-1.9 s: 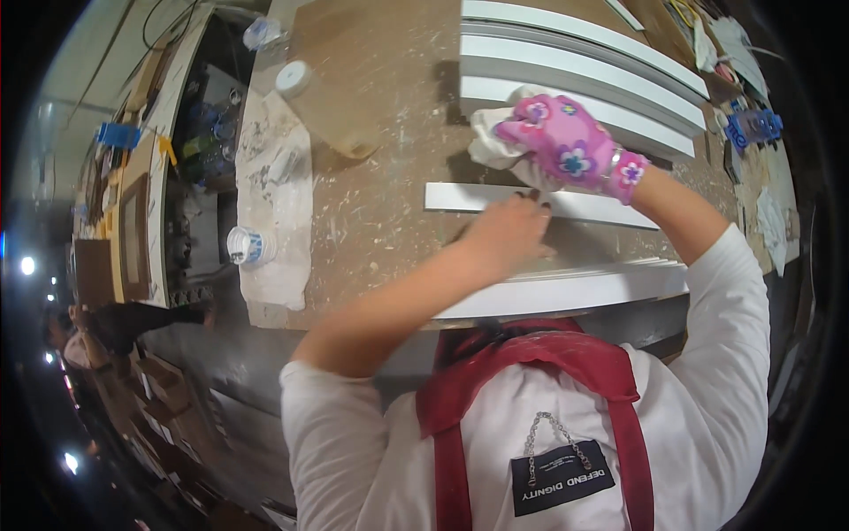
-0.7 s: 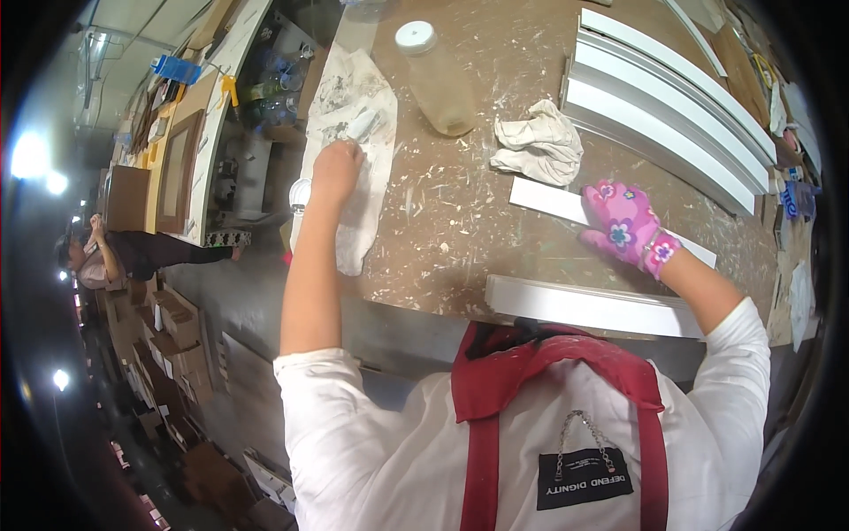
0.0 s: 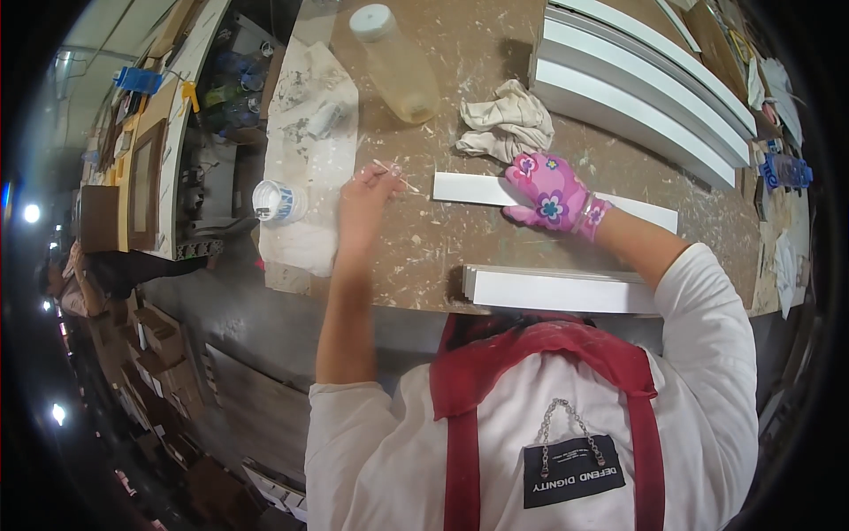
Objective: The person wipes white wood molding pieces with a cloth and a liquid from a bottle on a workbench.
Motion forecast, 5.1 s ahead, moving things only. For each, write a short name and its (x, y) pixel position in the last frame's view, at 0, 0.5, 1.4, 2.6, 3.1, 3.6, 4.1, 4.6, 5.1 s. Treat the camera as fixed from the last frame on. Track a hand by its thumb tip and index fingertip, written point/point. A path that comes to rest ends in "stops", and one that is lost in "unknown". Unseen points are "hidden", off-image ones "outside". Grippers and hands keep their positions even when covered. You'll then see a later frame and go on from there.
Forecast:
crumpled off-white cloth: (507, 123) (507, 123) (507, 123) (507, 123) (507, 123) (511, 94) (511, 139) stops
thin cotton swab: (397, 177) (415, 178) (415, 181) hidden hidden hidden hidden hidden hidden
white wood molding strip: (560, 200) (560, 201) (559, 202) (563, 194) (614, 154) (615, 160) (649, 201) (661, 197) (631, 247)
left hand: (391, 172)/(392, 172) (414, 172)/(414, 175) (417, 173)/(416, 173) (356, 149)/(354, 155) (348, 153)/(338, 152) (509, 142)/(506, 116) (487, 120)/(482, 103) (501, 120)/(487, 93) (573, 244)/(558, 225)
right hand: (511, 210)/(516, 183) (510, 210)/(517, 183) (508, 212)/(519, 187) (520, 205)/(526, 181) (595, 99)/(569, 134) (567, 165)/(572, 125) (573, 180)/(583, 153) (649, 199)/(624, 203) (644, 277)/(618, 278)

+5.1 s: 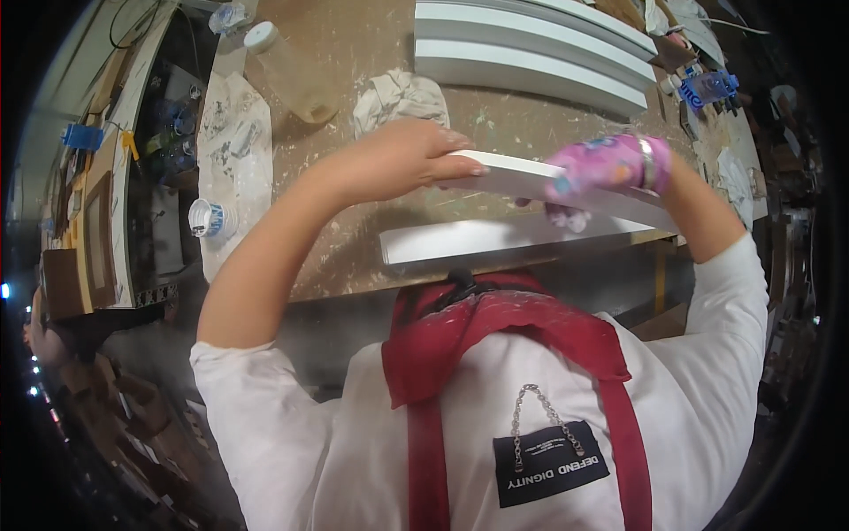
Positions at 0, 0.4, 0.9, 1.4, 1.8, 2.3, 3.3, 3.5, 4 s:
crumpled off-white cloth: (401, 101) (401, 101) (401, 101) (401, 101) (401, 101) (404, 124) (651, 151) (652, 100) (670, 159)
white wood molding strip: (544, 179) (552, 233) (523, 226) (509, 238) (511, 245) (502, 246) stops
white wood molding strip: (537, 27) (537, 27) (537, 27) (537, 27) (537, 27) (537, 27) (568, 33) (558, 133) (549, 142)
left hand: (468, 177)/(456, 170) (417, 266)/(427, 222) (386, 269)/(398, 222) (356, 232)/(370, 237) (355, 242)/(377, 245) (347, 142)/(346, 120) (464, 22)/outside (479, 135)/(467, 103) (452, 158)/(460, 112)
right hand: (555, 192)/(536, 209) (576, 248)/(582, 208) (577, 249)/(584, 201) (635, 211)/(624, 189) (631, 238)/(621, 197) (388, 136)/(373, 87) (643, 159)/(645, 140) (650, 119)/(644, 105) (679, 154)/(681, 145)

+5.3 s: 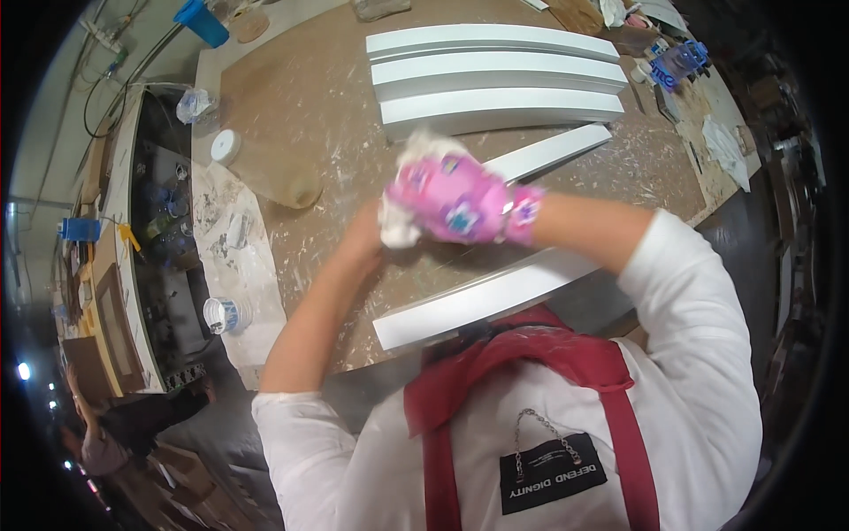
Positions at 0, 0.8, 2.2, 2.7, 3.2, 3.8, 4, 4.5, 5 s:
crumpled off-white cloth: (406, 192) (636, 167) (634, 138) (641, 178) (419, 153) (586, 109) (408, 163) (613, 136) (609, 133)
white wood molding strip: (511, 166) (519, 166) (515, 282) stops
white wood molding strip: (501, 64) (501, 64) (504, 65) (531, 134) (569, 149) (517, 155) (539, 146) (499, 169) (505, 174)
left hand: (399, 198)/(413, 211) (461, 204)/(453, 176) (393, 80)/(360, 68) (408, 171)/(386, 118) (431, 184)/(383, 104) (408, 163)/(411, 189) (407, 165)/(418, 188) (380, 214)/(374, 209) (448, 207)/(445, 175)
right hand: (425, 212)/(407, 186) (631, 163)/(635, 149) (644, 116)/(637, 100) (648, 155)/(633, 135) (476, 187)/(450, 144) (611, 115)/(599, 83) (468, 186)/(436, 152) (624, 163)/(613, 142) (620, 158)/(611, 138)

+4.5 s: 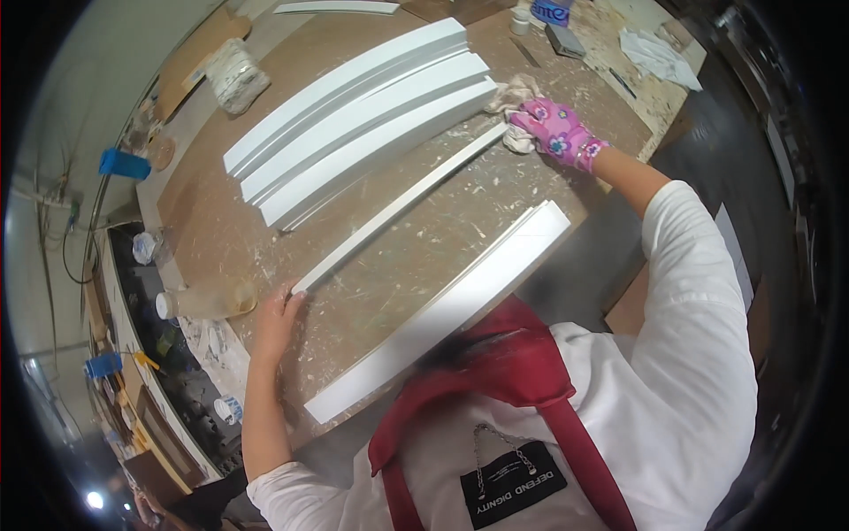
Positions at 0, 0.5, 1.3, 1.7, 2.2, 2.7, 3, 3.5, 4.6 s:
crumpled off-white cloth: (517, 109) (511, 109) (535, 120) (535, 120) (526, 102) (515, 208) (526, 196) (562, 235) (567, 234)
white wood molding strip: (401, 203) (394, 215) (430, 319) (438, 311) (447, 304) (440, 309) (441, 303) (449, 294) (450, 295)
left hand: (303, 295)/(300, 289) (355, 268)/(342, 240) (271, 391)/(288, 381) (289, 384)/(323, 367) (455, 334)/(422, 282) (459, 326)/(431, 302) (455, 325)/(428, 301) (442, 309)/(427, 279) (482, 298)/(467, 266)
right hand: (538, 134)/(516, 117) (531, 131)/(512, 114) (562, 197)/(537, 179) (558, 190)/(533, 175) (531, 128)/(530, 100) (502, 265)/(496, 251) (522, 238)/(522, 221) (575, 254)/(551, 205) (566, 258)/(546, 204)

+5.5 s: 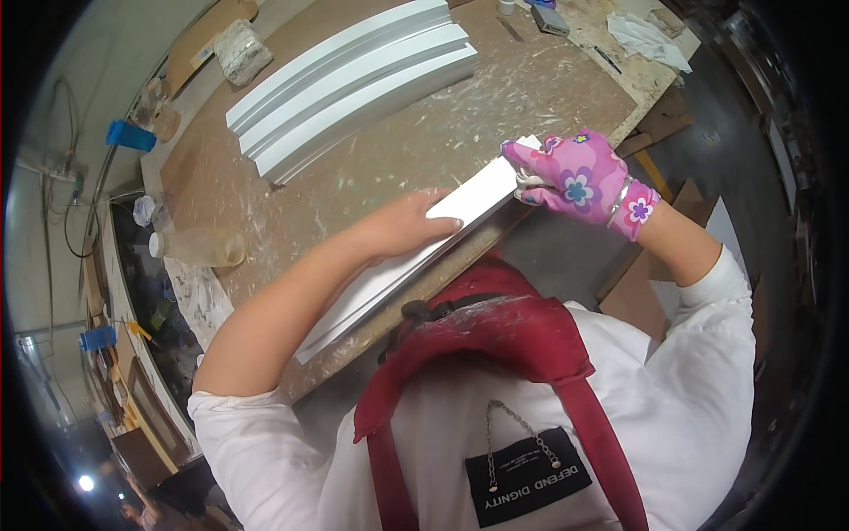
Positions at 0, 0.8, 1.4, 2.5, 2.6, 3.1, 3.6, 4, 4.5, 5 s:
crumpled off-white cloth: (529, 173) (562, 132) (561, 79) (370, 83) (263, 165) (419, 128) (380, 155) (332, 150) (303, 190) (307, 192)
clear plastic bottle with white cap: (198, 247) (198, 247) (198, 247) (198, 247) (198, 247) (198, 247) (193, 250) (204, 224) (220, 232) (222, 219)
white wood molding strip: (427, 231) (419, 263) stops
white wood molding strip: (348, 73) (348, 73) (348, 73) (338, 164) (342, 153) (346, 191) (333, 198) stops
left hand: (462, 223)/(456, 200) (384, 296)/(355, 230) (286, 199)/(273, 182) (283, 237)/(265, 206) (281, 239)/(257, 203) (284, 263)/(268, 235) (217, 250)/(196, 252) (231, 240)/(197, 228) (229, 248)/(216, 205) (228, 244)/(212, 199)
right hand: (536, 192)/(513, 147) (556, 148)/(538, 95) (550, 51)/(538, 35) (392, 96)/(372, 79) (312, 174)/(295, 163) (440, 131)/(412, 105) (400, 140)/(384, 115) (342, 139)/(337, 117) (313, 166)/(298, 153) (306, 161)/(296, 160)

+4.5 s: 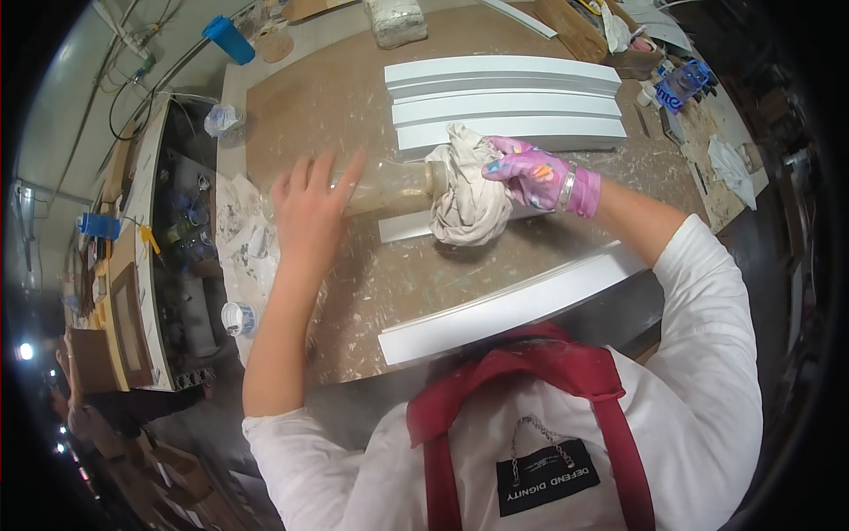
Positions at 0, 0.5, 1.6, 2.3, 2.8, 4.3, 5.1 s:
crumpled off-white cloth: (468, 190) (471, 195) (501, 201) (497, 178) (500, 180) (455, 189) (482, 199)
clear plastic bottle with white cap: (371, 190) (379, 175) (287, 178) stops
white wood molding strip: (511, 210) (511, 210) (511, 210) (477, 208) (473, 210) (474, 205) (534, 192)
left hand: (339, 207)/(358, 156) (340, 203)/(357, 147) (313, 187)/(280, 175) (412, 239)/(402, 216) (411, 239)/(403, 215) (403, 242)/(377, 196) (396, 250)/(381, 192)
right hand: (485, 172)/(461, 149) (480, 164)/(456, 154) (513, 164)/(489, 159) (455, 216)/(454, 215) (452, 220)/(451, 215) (440, 244)/(424, 237) (472, 214)/(453, 204)

